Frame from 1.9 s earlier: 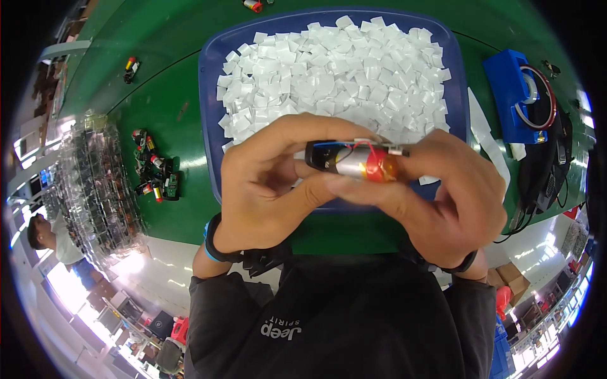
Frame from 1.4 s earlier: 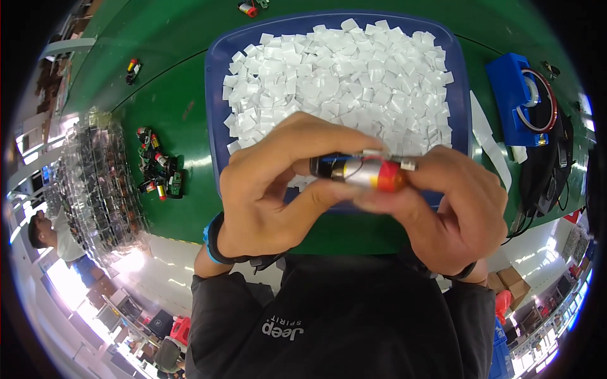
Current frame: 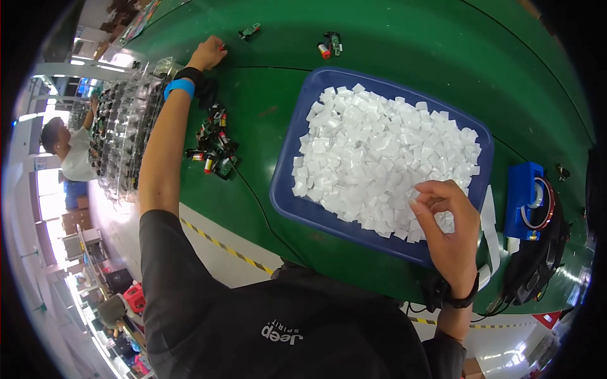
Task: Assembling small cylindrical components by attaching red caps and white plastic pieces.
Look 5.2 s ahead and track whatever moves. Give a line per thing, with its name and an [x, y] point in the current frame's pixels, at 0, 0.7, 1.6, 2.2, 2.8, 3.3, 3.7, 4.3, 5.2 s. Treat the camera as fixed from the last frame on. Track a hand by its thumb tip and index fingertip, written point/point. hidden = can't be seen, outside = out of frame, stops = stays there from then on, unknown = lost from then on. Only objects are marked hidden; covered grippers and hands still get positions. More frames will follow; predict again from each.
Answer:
red-capped battery and circuit board assembly: [330, 45] [319, 45] [405, 193] [413, 186] [403, 186] [401, 188] [395, 204] [395, 205] [401, 195]
red-capped battery and circuit board assembly: [222, 46] [252, 125] stops
left hand: [228, 50]/[217, 44] [328, 40]/[312, 32] [388, 211]/[412, 192] [388, 185]/[391, 183] [384, 212]/[394, 176] [386, 219]/[391, 185] [379, 234]/[384, 197] [390, 210]/[394, 187] [394, 209]/[408, 186]
right hand: [417, 207]/[421, 190] [415, 200]/[416, 190] [420, 214]/[423, 207] [422, 210]/[428, 206] [413, 212]/[420, 206] [413, 206]/[420, 196] [426, 204]/[431, 181] [406, 227]/[404, 211] [418, 208]/[421, 194]

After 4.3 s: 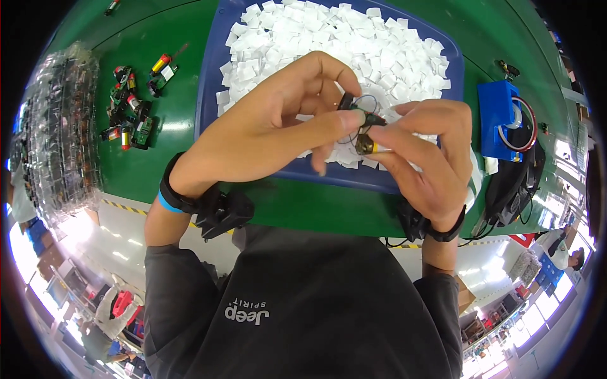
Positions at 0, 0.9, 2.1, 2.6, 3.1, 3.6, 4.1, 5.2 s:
red-capped battery and circuit board assembly: [364, 125] [367, 108] outside outside [126, 7] stops
red-capped battery and circuit board assembly: [162, 73] [162, 73] [162, 73] [157, 74] [339, 107] [350, 102] [374, 89] [381, 100]
left hand: [360, 130]/[357, 101] [364, 130]/[377, 99] outside [156, 87]/[150, 76] [304, 132]/[336, 131] [325, 148]/[328, 142] [363, 98]/[360, 95] [357, 106]/[364, 91]
right hand: [380, 152]/[378, 131] [392, 127]/[398, 106] [377, 131]/[378, 100] [374, 135]/[379, 107] [369, 136]/[352, 116] [377, 119]/[365, 100] [387, 115]/[393, 94] [387, 110]/[403, 85]

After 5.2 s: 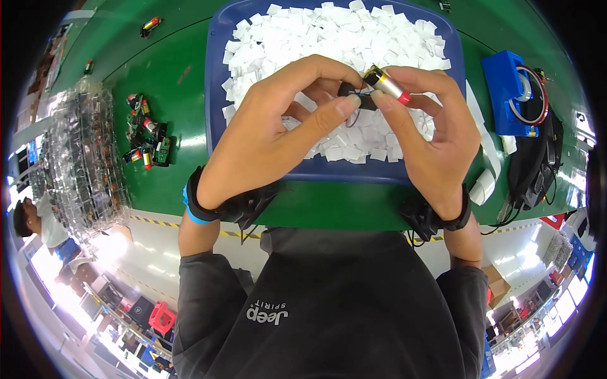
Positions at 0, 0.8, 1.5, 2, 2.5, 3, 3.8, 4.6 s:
red-capped battery and circuit board assembly: [372, 92] [361, 113] [339, 135] [348, 117] [343, 115] [365, 100] [369, 103] [360, 111]
left hand: [346, 102]/[354, 86] [343, 108]/[352, 112] [318, 85]/[339, 95] [340, 119]/[360, 99] [353, 141]/[362, 99] [351, 128]/[353, 78] [349, 127]/[355, 86] [347, 119]/[358, 105]
right hand: [380, 102]/[390, 73] [374, 134]/[383, 96] [368, 157]/[370, 137] [379, 146]/[380, 123] [383, 126]/[386, 106] [376, 137]/[394, 99] [377, 120]/[362, 109] [367, 128]/[373, 98]

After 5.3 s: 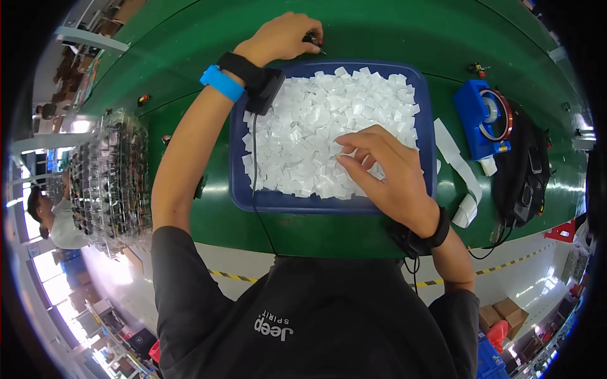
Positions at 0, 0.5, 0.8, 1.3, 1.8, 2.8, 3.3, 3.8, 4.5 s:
red-capped battery and circuit board assembly: [291, 87] [272, 52] stops
red-capped battery and circuit board assembly: [314, 41] [325, 112] [340, 136] [337, 138] [337, 141] [332, 159] [330, 149] [333, 143] [338, 149]
left hand: [318, 43]/[315, 29] [308, 122]/[318, 104] [314, 154]/[320, 159] [328, 154]/[332, 147] [325, 160]/[331, 139] [324, 161]/[340, 146] [337, 167]/[339, 143] [331, 158]/[332, 123] [331, 161]/[337, 136]
right hand: [347, 163]/[342, 144] [363, 141]/[360, 126] [355, 147]/[347, 144] [352, 150]/[352, 145] [368, 136]/[363, 119] [353, 174]/[346, 157] [356, 160]/[353, 146] [350, 168]/[358, 144] [361, 153]/[365, 136]

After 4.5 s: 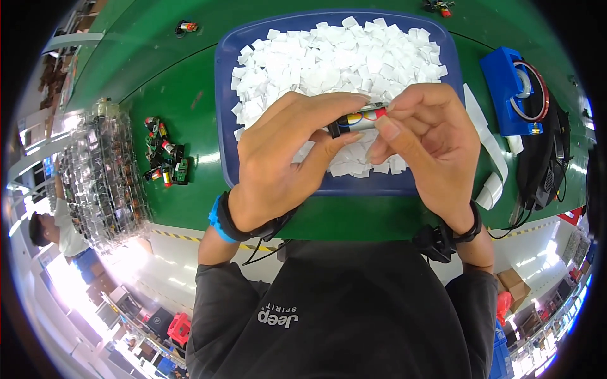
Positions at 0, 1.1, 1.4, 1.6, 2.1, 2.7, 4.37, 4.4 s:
red-capped battery and circuit board assembly: [358, 119] [211, 26] [206, 27] [202, 28] [180, 35] stops
red-capped battery and circuit board assembly: [180, 171] [180, 171] [180, 171] [184, 173] [321, 112] [354, 110] [371, 111] [374, 118]
left hand: [347, 132]/[356, 102] [202, 30]/[191, 29] [174, 156]/[159, 150] [185, 185]/[173, 181] [300, 132]/[316, 98] [332, 131]/[348, 115] [337, 135]/[333, 129] [337, 131]/[331, 123]
right hand: [389, 125]/[394, 102] [365, 137]/[358, 93] [369, 144]/[360, 111] [362, 151]/[349, 124] [368, 144]/[366, 121] [376, 129]/[384, 119] [403, 106]/[391, 85] [402, 107]/[391, 85]

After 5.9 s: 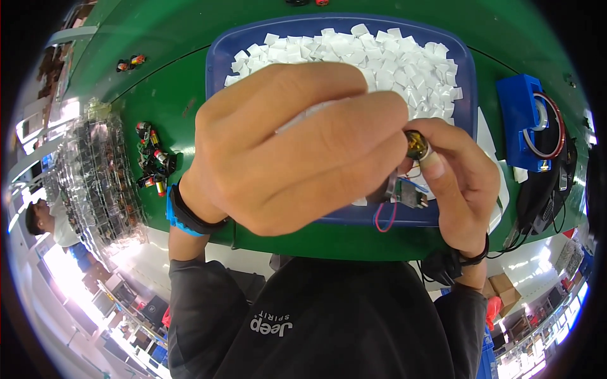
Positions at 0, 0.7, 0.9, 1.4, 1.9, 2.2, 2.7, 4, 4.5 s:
red-capped battery and circuit board assembly: [406, 172] [386, 179] [372, 190] [373, 191] [382, 201] [372, 216] [391, 148] [400, 139] [419, 148]
left hand: [353, 135]/[381, 125] [353, 170]/[366, 137] [342, 175]/[357, 140] [362, 170]/[381, 148] [375, 180]/[398, 108] [385, 193]/[414, 119] [366, 184]/[381, 124] [362, 150]/[373, 130] [384, 160]/[396, 139]
right hand: [422, 162]/[400, 128] [410, 161]/[392, 128] [396, 174]/[374, 144] [390, 174]/[379, 155] [391, 189]/[378, 151] [391, 199]/[382, 159] [414, 155]/[413, 117] [409, 151]/[421, 124] [409, 156]/[436, 140]

